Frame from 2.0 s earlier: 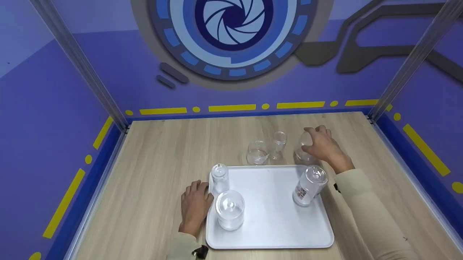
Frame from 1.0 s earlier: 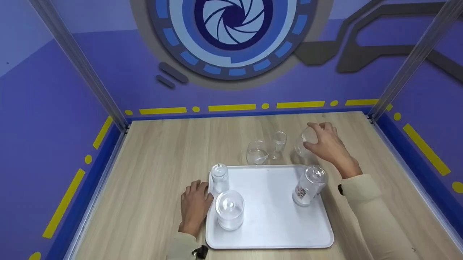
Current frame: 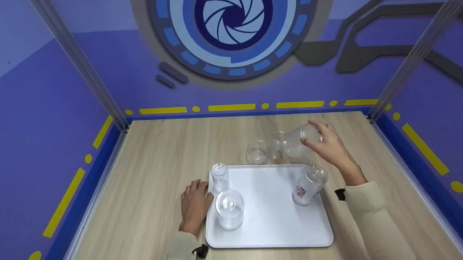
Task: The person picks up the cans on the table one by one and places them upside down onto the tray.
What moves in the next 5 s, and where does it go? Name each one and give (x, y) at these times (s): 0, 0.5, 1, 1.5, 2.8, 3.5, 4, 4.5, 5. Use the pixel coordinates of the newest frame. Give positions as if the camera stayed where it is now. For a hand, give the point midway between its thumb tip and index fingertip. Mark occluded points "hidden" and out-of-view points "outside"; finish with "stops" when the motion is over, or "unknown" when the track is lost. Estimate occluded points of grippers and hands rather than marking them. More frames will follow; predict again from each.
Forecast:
large clear plastic jar: (301, 140) (299, 142) (295, 142) (293, 144) (288, 148) stops
left hand: (212, 190) (212, 190) (212, 190) (212, 190) (212, 190) (212, 190) (207, 185) (202, 170) (209, 161)
right hand: (307, 133) (308, 134) (309, 134) (308, 135) (305, 143) stops

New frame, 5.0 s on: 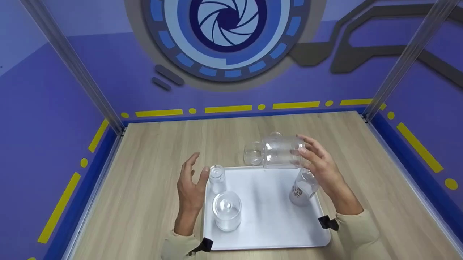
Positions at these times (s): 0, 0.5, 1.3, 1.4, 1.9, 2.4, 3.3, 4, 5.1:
large clear plastic jar: (283, 152) (283, 153) (281, 154) (281, 154) (280, 155) (279, 156) (277, 157) (277, 158) (271, 161)
left hand: (205, 163) (224, 161) (242, 156) (243, 156) (252, 154) (256, 154) (262, 155) (262, 157) (260, 159)
right hand: (302, 146) (302, 147) (300, 147) (300, 147) (299, 149) (297, 149) (296, 151) (297, 152) (317, 154)

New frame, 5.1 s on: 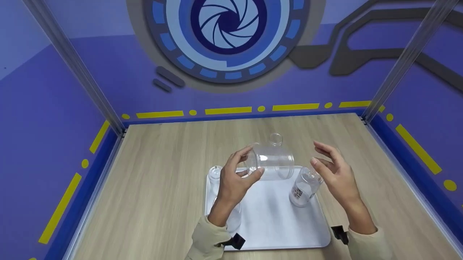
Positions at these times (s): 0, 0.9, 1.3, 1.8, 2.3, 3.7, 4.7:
large clear plastic jar: (271, 162) (269, 173) (270, 178) (272, 181) (275, 186) (285, 203) (291, 210)
left hand: (260, 160) (267, 169) (270, 173) (272, 176) (275, 180) (287, 198) (297, 206)
right hand: (316, 155) (337, 164) (334, 170) (332, 174) (327, 182) (318, 191) (316, 191)

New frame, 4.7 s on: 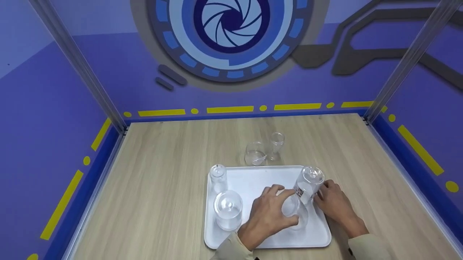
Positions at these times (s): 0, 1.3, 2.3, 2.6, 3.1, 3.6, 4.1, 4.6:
large clear plastic jar: (292, 209) (301, 213) (308, 215) stops
left hand: (298, 205) (311, 212) (322, 219) (325, 221) (325, 219) (325, 217) stops

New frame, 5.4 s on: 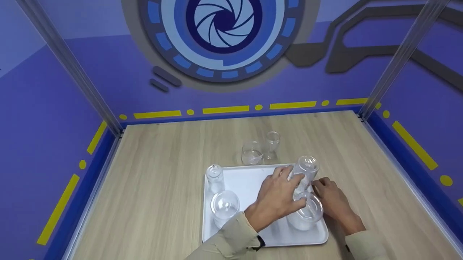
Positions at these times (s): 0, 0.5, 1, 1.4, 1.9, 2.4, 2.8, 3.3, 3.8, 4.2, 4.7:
left hand: (306, 188) (290, 158) (282, 151) (279, 150) (270, 145) (263, 145) (263, 147) stops

